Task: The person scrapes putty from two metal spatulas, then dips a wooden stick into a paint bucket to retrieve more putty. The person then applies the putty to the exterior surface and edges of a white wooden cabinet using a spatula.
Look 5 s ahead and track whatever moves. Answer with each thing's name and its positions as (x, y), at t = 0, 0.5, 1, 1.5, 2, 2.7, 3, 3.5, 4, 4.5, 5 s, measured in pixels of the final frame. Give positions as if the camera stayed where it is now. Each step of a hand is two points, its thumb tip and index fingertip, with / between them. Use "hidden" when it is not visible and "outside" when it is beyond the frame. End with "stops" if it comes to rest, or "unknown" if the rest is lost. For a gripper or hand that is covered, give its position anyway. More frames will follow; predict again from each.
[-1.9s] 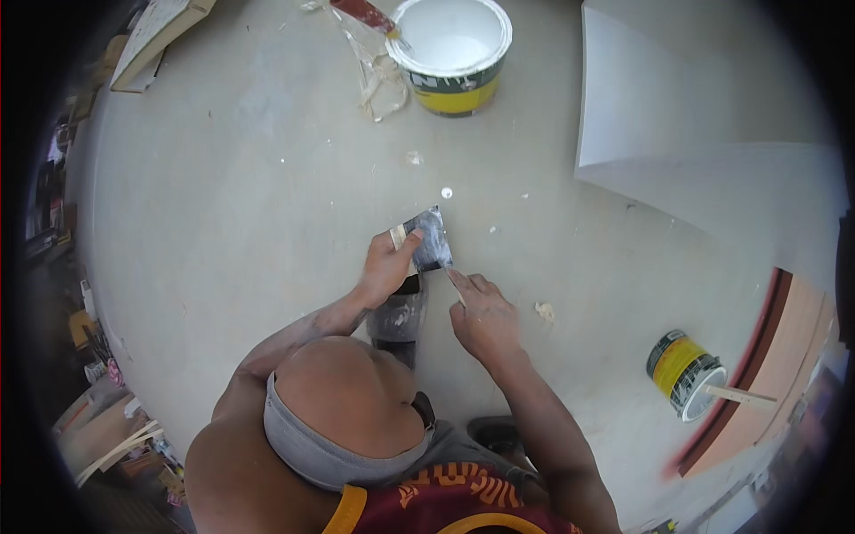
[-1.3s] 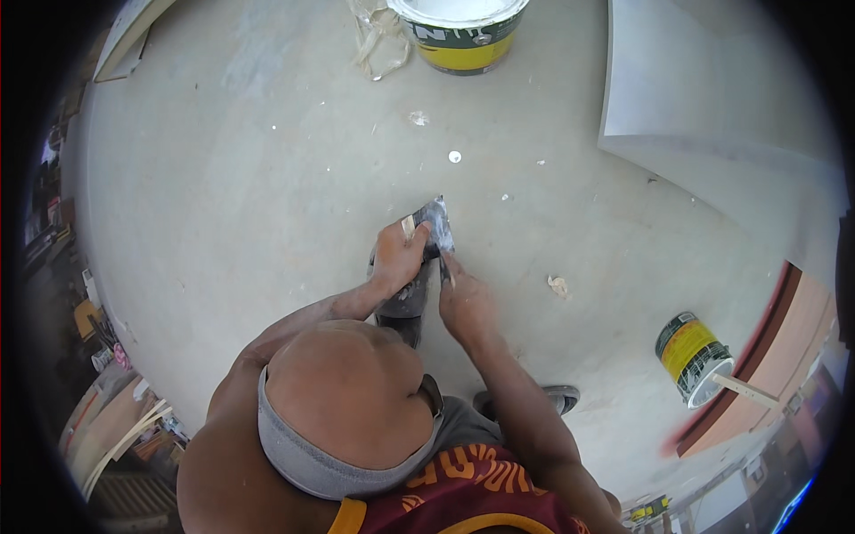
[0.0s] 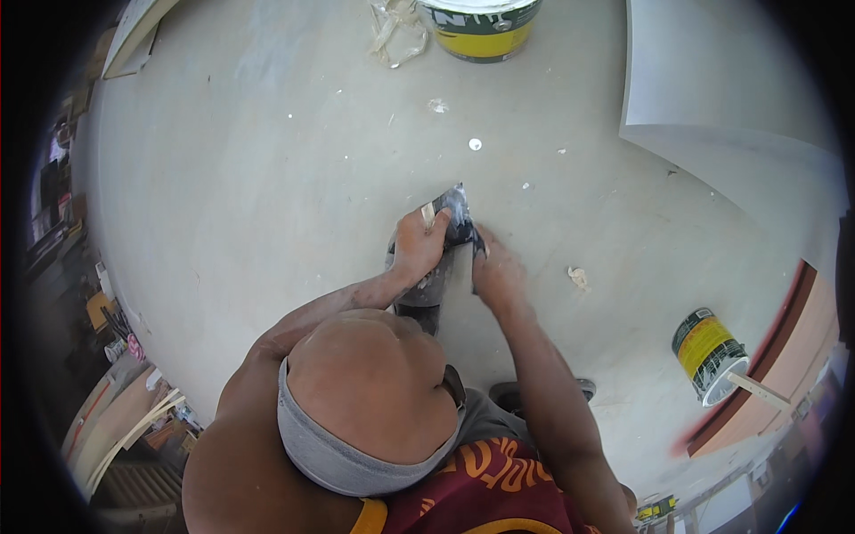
dark blue metal spatula with wooden grip: (478, 246) (474, 259) (483, 229) (472, 237) (471, 240) (473, 222) (467, 224) (475, 212) (478, 216) (474, 245) (510, 230)
left hand: (444, 214)/(442, 224) (450, 208)/(446, 214) (447, 212)/(445, 220) (444, 210)/(443, 218) (445, 207)/(443, 212) (447, 210)/(445, 216) (446, 211)/(443, 220) (447, 208)/(446, 217) (444, 216)/(444, 215) (446, 208)/(444, 221) (431, 193)/(432, 197)
right hand: (472, 257)/(467, 225) (475, 264)/(470, 237) (474, 239)/(471, 209) (471, 247)/(465, 217) (472, 247)/(465, 219) (473, 229)/(468, 198) (469, 226)/(461, 197) (472, 229)/(467, 197) (469, 230)/(464, 196) (475, 252)/(471, 223) (526, 223)/(521, 209)

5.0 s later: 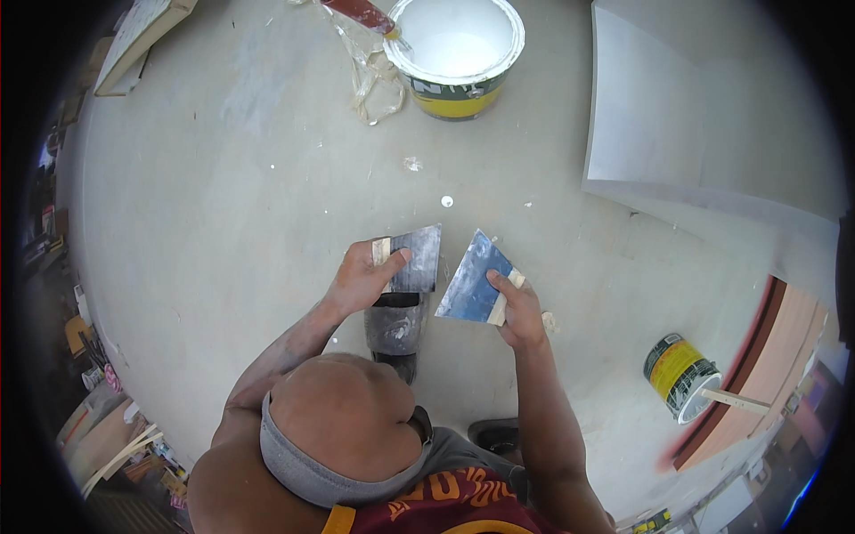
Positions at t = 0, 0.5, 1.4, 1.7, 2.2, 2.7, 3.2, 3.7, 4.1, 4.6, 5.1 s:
gray metal spatula with wooden grip: (413, 259) (415, 230) (452, 253) (453, 268) (427, 252) (449, 246) (454, 237) (458, 250) (443, 247) (444, 246) (451, 250)
dark blue metal spatula with wooden grip: (478, 282) (497, 266) (477, 293) (473, 303) (536, 263) (528, 263) (528, 259) (528, 266) (541, 268) (503, 277) (512, 287)
left hand: (404, 251)/(404, 254) (405, 219)/(415, 219) (445, 250)/(446, 249) (447, 262)/(450, 259) (418, 239)/(430, 238) (437, 235)/(448, 234) (441, 231)/(454, 222) (451, 238)/(457, 237) (434, 234)/(446, 235) (434, 235)/(448, 231) (441, 238)/(454, 234)
right hand: (493, 275)/(488, 261) (503, 269)/(507, 246) (480, 291)/(492, 262) (474, 300)/(478, 271) (544, 277)/(543, 260) (500, 285)/(493, 281) (497, 275)/(490, 287) (496, 280)/(488, 297) (517, 281)/(510, 276) (502, 292)/(498, 261) (507, 285)/(506, 267)

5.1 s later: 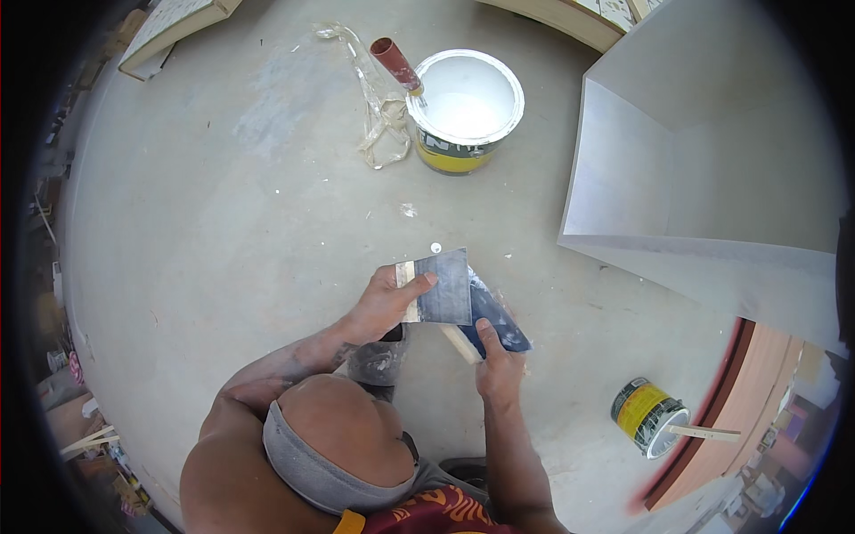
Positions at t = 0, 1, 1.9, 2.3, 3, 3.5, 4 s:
gray metal spatula with wooden grip: (440, 287) (450, 297) (427, 281) (445, 279) (414, 274) (460, 275) (470, 346)
dark blue metal spatula with wooden grip: (490, 324) (495, 329) (483, 310) (458, 307) (496, 302) (482, 347) (479, 298)
left hand: (432, 276)/(443, 274) (443, 286)/(448, 288) (421, 275)/(416, 269) (439, 290)/(438, 289) (412, 261)/(417, 268) (456, 249)/(461, 261) (469, 326)/(463, 328)
right hand: (486, 322)/(485, 307) (477, 328)/(488, 303) (485, 325)/(490, 305) (464, 318)/(464, 303) (520, 296)/(520, 285) (482, 306)/(448, 322) (479, 291)/(453, 286)

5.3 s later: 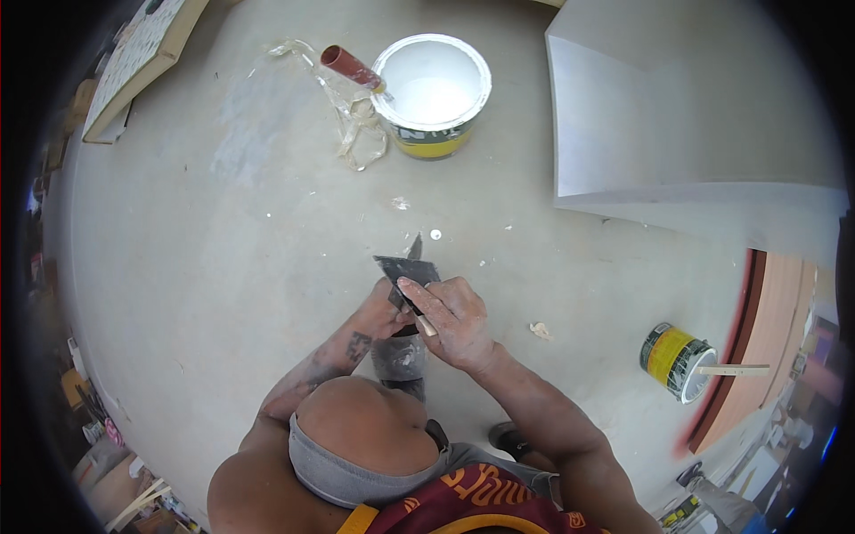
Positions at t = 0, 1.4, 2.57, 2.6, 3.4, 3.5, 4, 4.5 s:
gray metal spatula with wooden grip: (414, 250) (402, 296) (570, 327) (580, 333) (612, 352) (613, 351) (626, 339) (601, 347)
dark blue metal spatula with wooden grip: (412, 282) (437, 243) (644, 390) (653, 405) (700, 384) (699, 388) (702, 428) (691, 418)
long wooden stick: (728, 370) (728, 370) (728, 370) (728, 370) (730, 368) (731, 371) (739, 415) (726, 406)
left hand: (414, 278)/(417, 284) (399, 279)/(411, 304) (585, 317)/(568, 305) (595, 324)/(580, 309) (618, 350)/(608, 345) (620, 344)/(609, 343) (631, 335)/(626, 331) (607, 340)/(598, 341)
right hand: (417, 315)/(400, 281) (451, 265)/(439, 245) (647, 402)/(651, 391) (654, 413)/(659, 405) (720, 360)/(718, 353) (714, 363)/(712, 359) (723, 403)/(724, 398) (715, 390)/(715, 387)

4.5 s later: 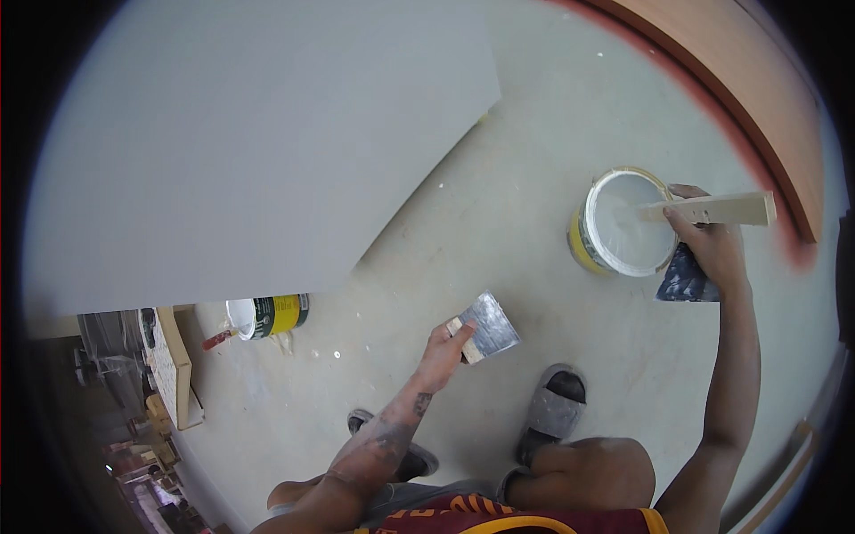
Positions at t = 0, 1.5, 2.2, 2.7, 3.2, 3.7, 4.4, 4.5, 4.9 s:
gray metal spatula with wooden grip: (485, 328) (503, 280) (623, 204) (641, 217) (639, 216) (619, 209) (609, 200) (610, 201) (599, 204)
dark blue metal spatula with wooden grip: (687, 276) (710, 313) hidden hidden hidden (773, 474) (757, 456) (765, 443) (774, 421)
long wooden stick: (701, 210) (716, 248) (823, 282) (828, 312) (823, 331) (794, 311) (762, 333) (767, 326) (776, 293)
left hand: (474, 322)/(482, 325) (480, 272)/(493, 270) (613, 187)/(608, 197) (613, 187)/(623, 204) (605, 186)/(620, 202) (583, 184)/(601, 202) (579, 181)/(599, 189) (575, 181)/(595, 194) (566, 187)/(581, 191)
right hand: (675, 207)/(681, 196) (722, 239)/(707, 239) unknown

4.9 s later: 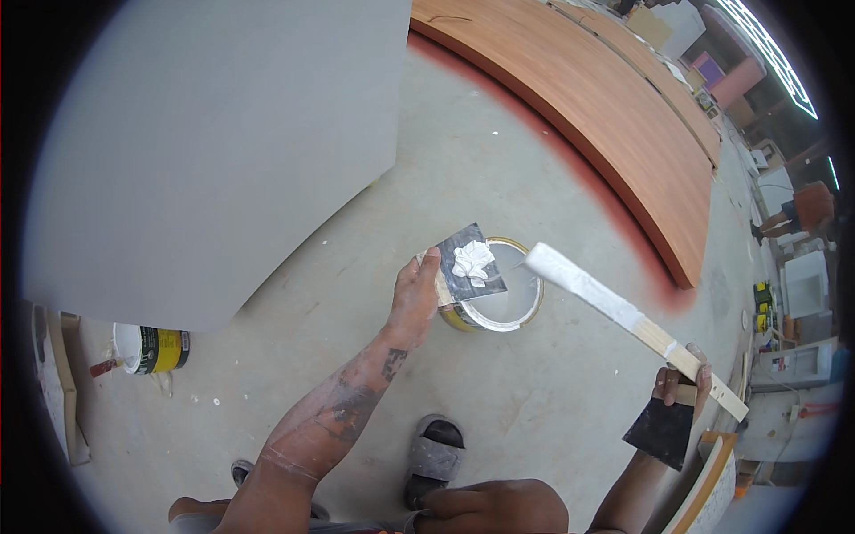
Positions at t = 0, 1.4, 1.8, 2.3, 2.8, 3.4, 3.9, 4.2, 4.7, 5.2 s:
gray metal spatula with wooden grip: (465, 266) (463, 311) (452, 309) (419, 316) (386, 302) (387, 295) (417, 300) (361, 313) (256, 334) hidden
dark blue metal spatula with wooden grip: (663, 426) (548, 351) (572, 371) (526, 383) (499, 398) (445, 351) (436, 341) (435, 331) (469, 119) hidden
long wooden stick: (641, 327) (533, 218) (533, 218) (533, 218) (533, 218) (533, 218) (533, 218) (533, 218) hidden hidden
left hand: (437, 250)/(450, 255) (437, 284)/(450, 303) (422, 283)/(437, 301) (392, 289)/(404, 305) (352, 284)/(369, 296) (346, 284)/(359, 302) (409, 298)/(403, 319) (417, 310)/(403, 332) (235, 307)/(236, 332) unknown
right hand: (711, 367)/(688, 347) (505, 294)/(499, 297) (537, 306)/(527, 320) (516, 344)/(522, 315) (512, 372)/(499, 373) (452, 357)/(461, 341) (450, 348)/(445, 331) (445, 340)/(451, 315) (498, 128)/(491, 105) unknown

